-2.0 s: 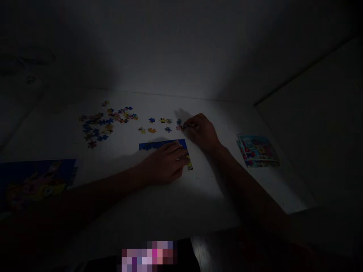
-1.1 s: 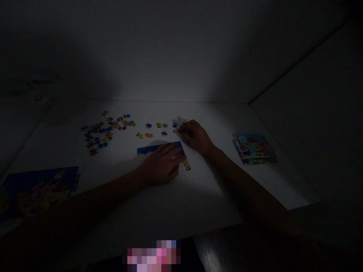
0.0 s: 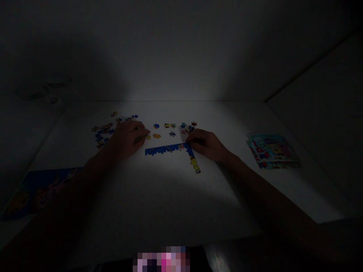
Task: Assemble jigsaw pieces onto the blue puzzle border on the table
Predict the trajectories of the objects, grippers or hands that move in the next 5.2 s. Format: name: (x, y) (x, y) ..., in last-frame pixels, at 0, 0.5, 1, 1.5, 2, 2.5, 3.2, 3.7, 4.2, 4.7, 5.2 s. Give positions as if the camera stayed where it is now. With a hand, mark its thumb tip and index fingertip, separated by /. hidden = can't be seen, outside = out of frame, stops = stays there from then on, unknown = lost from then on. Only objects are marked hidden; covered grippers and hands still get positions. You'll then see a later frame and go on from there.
yellow puzzle piece with dark markings: (167, 125) (167, 125) (167, 125) (167, 126) (169, 124) (178, 160) (179, 166) (181, 166) (183, 170) (194, 170) hidden
left hand: (145, 137)/(149, 133) (147, 137)/(146, 137) (151, 138)/(147, 138) (149, 134)/(150, 136) (209, 208)/(202, 207) (173, 167)/(175, 168) (176, 167)/(178, 164) (180, 172)/(179, 162) (181, 173)/(182, 169) (194, 173)/(190, 170) (195, 172)/(191, 168)
right hand: (191, 145)/(186, 144) (195, 140)/(189, 138) (199, 132)/(193, 128) (168, 127)/(166, 123) (169, 128)/(171, 125) (180, 158)/(181, 157) (190, 154)/(184, 146) (186, 158)/(181, 148) stops

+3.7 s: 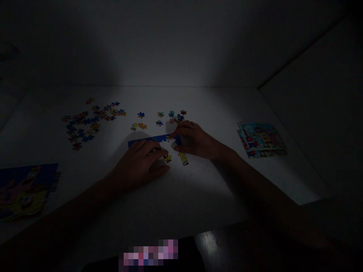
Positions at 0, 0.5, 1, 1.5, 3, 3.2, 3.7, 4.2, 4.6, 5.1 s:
yellow puzzle piece with dark markings: (167, 158) (171, 163) (182, 161) hidden hidden hidden hidden hidden hidden hidden
left hand: (166, 164)/(167, 153) (168, 165)/(170, 161) (181, 165)/(178, 162) (183, 164)/(179, 159) (181, 167)/(181, 162) (181, 167)/(182, 163) (180, 167)/(185, 160) stops

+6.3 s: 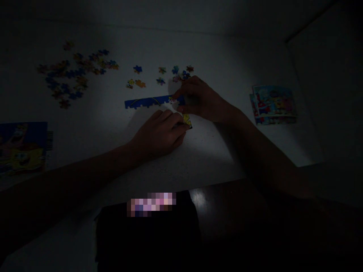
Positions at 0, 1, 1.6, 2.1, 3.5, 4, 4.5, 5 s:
left hand: (183, 132)/(188, 127) (184, 132)/(187, 128) (184, 133)/(187, 128) (184, 132)/(187, 128) (170, 123)/(176, 119) (158, 115)/(164, 109) (149, 105)/(157, 99) (130, 88)/(133, 84)
right hand: (176, 115)/(172, 100) (177, 113)/(173, 100) (193, 81)/(191, 79) (190, 86)/(187, 76) (204, 85)/(196, 78) (186, 89)/(182, 87) (188, 88)/(187, 88) (184, 95)/(181, 91)

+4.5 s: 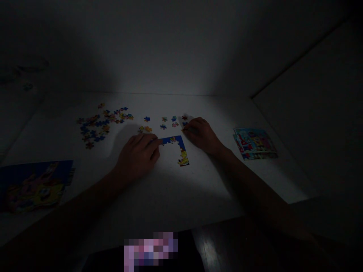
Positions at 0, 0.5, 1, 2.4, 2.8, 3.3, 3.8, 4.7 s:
yellow patterned puzzle piece: (141, 129) (140, 128) (141, 128) (141, 129) (140, 130) (142, 132) (174, 163) (177, 162)
left hand: (155, 146)/(161, 141) (141, 132)/(142, 128) (142, 131)/(142, 126) (142, 133)/(142, 129) (141, 134)/(140, 132) (142, 134)/(142, 132) (172, 165)/(175, 165) (175, 161)/(176, 159)
right hand: (184, 131)/(184, 131) (181, 137)/(179, 134) (181, 166)/(170, 137) (182, 172)/(168, 141) unknown

